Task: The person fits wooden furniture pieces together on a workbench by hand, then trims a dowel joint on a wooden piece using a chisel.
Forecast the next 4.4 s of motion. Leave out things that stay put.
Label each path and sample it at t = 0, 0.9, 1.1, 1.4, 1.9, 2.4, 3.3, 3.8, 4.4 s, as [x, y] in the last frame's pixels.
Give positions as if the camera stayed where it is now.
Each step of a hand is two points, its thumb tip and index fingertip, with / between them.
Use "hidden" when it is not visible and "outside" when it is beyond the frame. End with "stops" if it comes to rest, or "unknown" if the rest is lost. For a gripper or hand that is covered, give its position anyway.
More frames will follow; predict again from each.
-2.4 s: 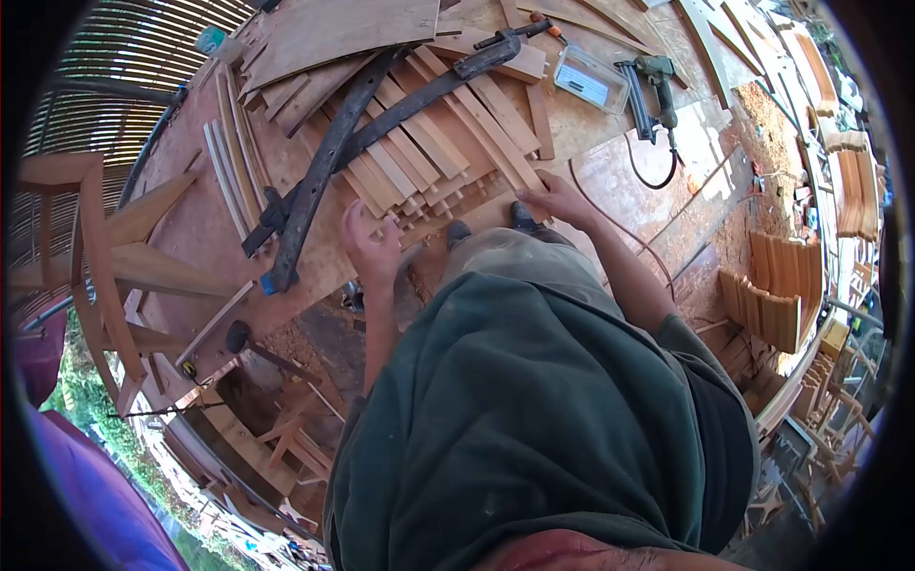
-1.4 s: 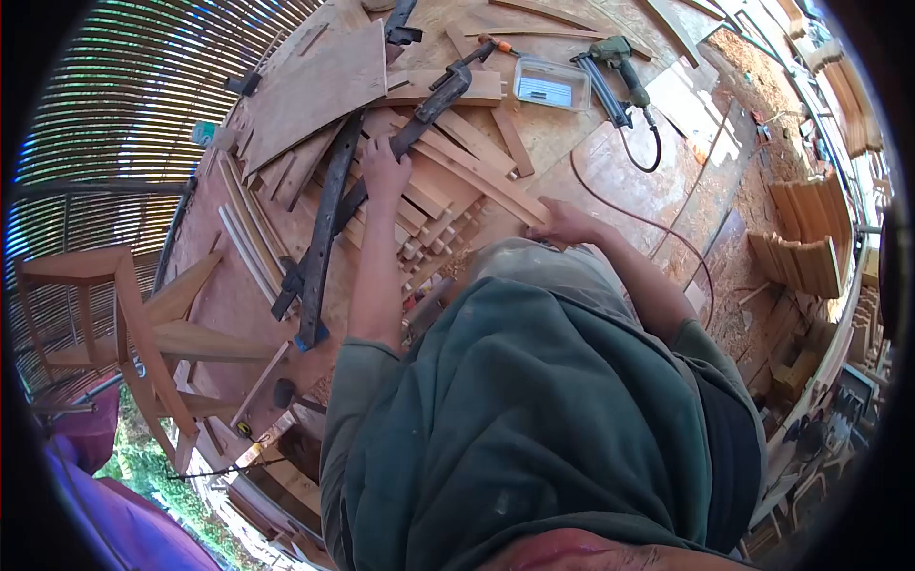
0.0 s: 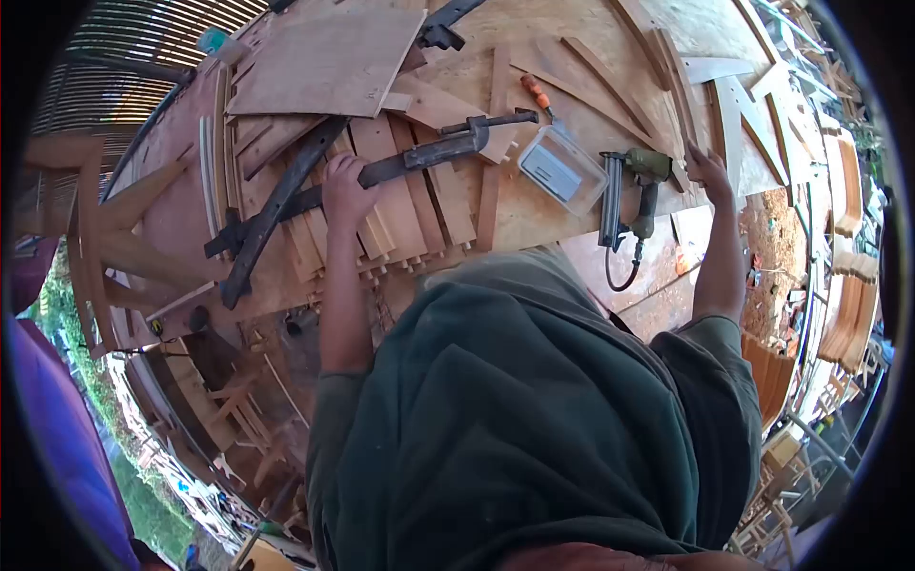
wide curved wooden plank: [450, 116] [451, 115] [451, 125] [478, 159] [533, 243] [671, 195] [635, 79] stops
wooden plank with dowel ends: [449, 193] [449, 193] [449, 193] [449, 193] [449, 193] [449, 193] [448, 187] [452, 175] [506, 300]
left hand: [374, 183]/[369, 166] [387, 172]/[378, 163] [381, 170]/[376, 160] [382, 172]/[375, 166] [388, 170]/[376, 164] [388, 166]/[378, 150] [402, 245]/[371, 214] [413, 255]/[403, 225] [417, 257]/[402, 230]
right hand: [690, 144]/[685, 155] [481, 160]/[514, 120] [481, 172]/[502, 134] [506, 224]/[537, 188] [573, 351]/[575, 317] [680, 338]/[676, 296] [442, 231]/[466, 184] [437, 216]/[460, 192] [530, 362]/[528, 345]

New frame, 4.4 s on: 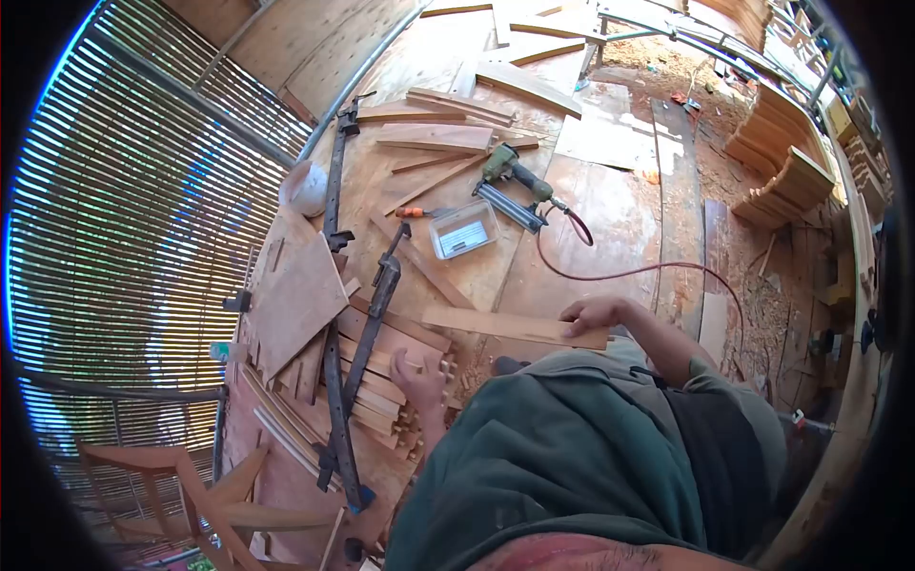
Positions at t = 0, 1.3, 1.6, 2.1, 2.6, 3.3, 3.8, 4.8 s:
wooden plank with dowel ends: [515, 327] [568, 121] [515, 123] [518, 138] stops
left hand: [429, 356]/[405, 349] [613, 134]/[601, 129] [564, 14]/outside outside outside [675, 58]/[680, 67] [674, 67]/[673, 71] [568, 93]/[536, 89]
right hand: [565, 338]/[560, 334] [622, 130]/[623, 131] [569, 121]/[561, 109] [619, 105]/[612, 106] [742, 212]/[743, 216] [688, 145]/[686, 147] [649, 123]/[646, 126] [551, 55]/[539, 40]

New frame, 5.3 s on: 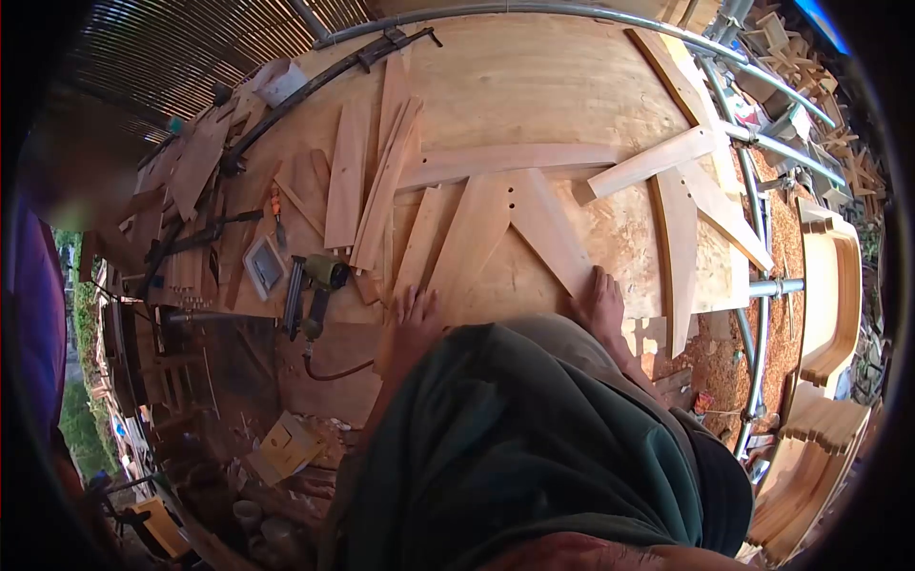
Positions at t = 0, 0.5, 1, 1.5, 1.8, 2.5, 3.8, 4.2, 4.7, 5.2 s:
curved wooden slat with dowel ends: [392, 178] [392, 178] [392, 178] [401, 155] [380, 141] [428, 247] [476, 8] [460, 7] [461, 11] [479, 22]
curved wooden slat with dowel ends: [380, 177] [380, 177] [380, 177] [388, 151] [366, 139] [430, 229] [342, 176] stops
left hand: [445, 325]/[433, 291] [448, 314]/[440, 278] [408, 242]/[381, 221] [389, 214]/[366, 194] [403, 213]/[381, 193] [384, 255]/[387, 209] [387, 130]/[383, 119] [387, 130]/[385, 119] [398, 126]/[394, 109] [398, 122]/[396, 117]
right hand: [573, 300]/[598, 269] [570, 289]/[594, 252] [569, 289]/[592, 250] [570, 285]/[594, 249] [569, 287]/[593, 248] [521, 220]/[516, 197] [398, 82]/[406, 78] [391, 98]/[400, 94] [395, 108]/[403, 98] [415, 111]/[416, 106]

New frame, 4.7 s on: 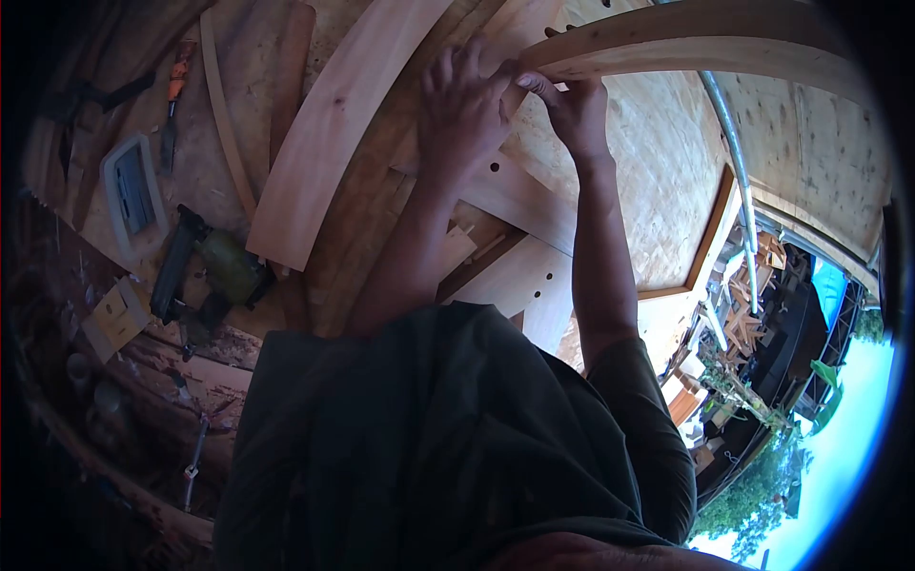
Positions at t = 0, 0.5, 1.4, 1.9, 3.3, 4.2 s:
curved wooden slat with dowel ends: [693, 39] [686, 62] [666, 55] [673, 50] [691, 65] [716, 161]
left hand: [490, 93]/[511, 63] [497, 86]/[500, 75] [510, 74]/[507, 63] [504, 75]/[504, 68] [505, 56]/[505, 48] [520, 68]/[516, 64]
right hand: [521, 71]/[540, 60] [529, 85]/[537, 81] [532, 84]/[539, 84] [532, 85]/[538, 86] [531, 88]/[538, 85] [535, 96]/[544, 85]

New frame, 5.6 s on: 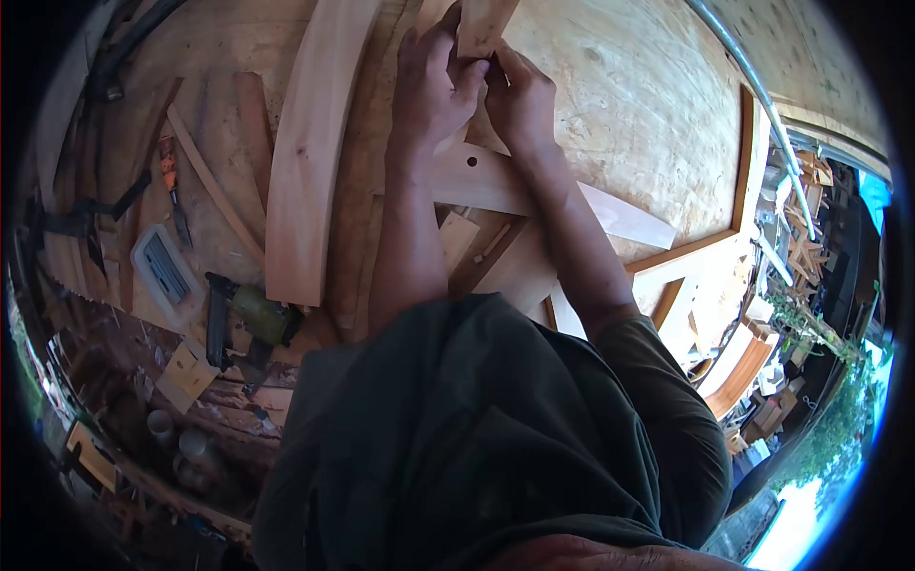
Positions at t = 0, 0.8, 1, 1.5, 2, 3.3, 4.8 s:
curved wooden slat with dowel ends: [486, 20] outside outside outside outside [516, 22] outside
left hand: [468, 59]/[464, 27] [485, 58]/[472, 34] [480, 58]/[467, 36] [481, 57]/[475, 39] [482, 58]/[477, 39] [475, 67]/[472, 48] [336, 470]/[302, 462]
right hand: [490, 71]/[490, 41] [495, 75]/[489, 63] [496, 74]/[490, 62] [488, 80]/[488, 71] [492, 80]/[491, 69] [488, 85]/[483, 64] [534, 221]/[557, 177]

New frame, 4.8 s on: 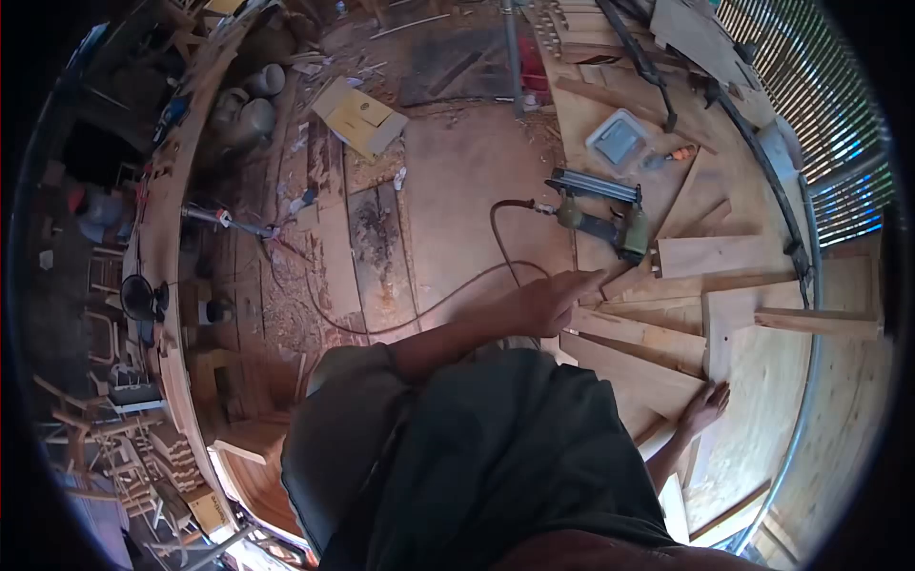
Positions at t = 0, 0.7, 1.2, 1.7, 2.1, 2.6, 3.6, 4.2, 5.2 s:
left hand: [568, 306]/[600, 274] [279, 232]/[285, 205] [234, 237]/[230, 221] [198, 156]/[198, 147] [183, 156]/[178, 150] [175, 121]/[173, 119] [191, 119]/[189, 119] [206, 98]/[208, 95] [281, 77]/[288, 76]
right hand: [713, 382]/[727, 383] [448, 181]/[449, 169] [438, 258]/[447, 260] [331, 130]/[332, 131] [309, 125]/[313, 127] [296, 104]/[300, 107] [258, 92]/[261, 94] [261, 89]/[263, 92] [256, 226]/[256, 226]

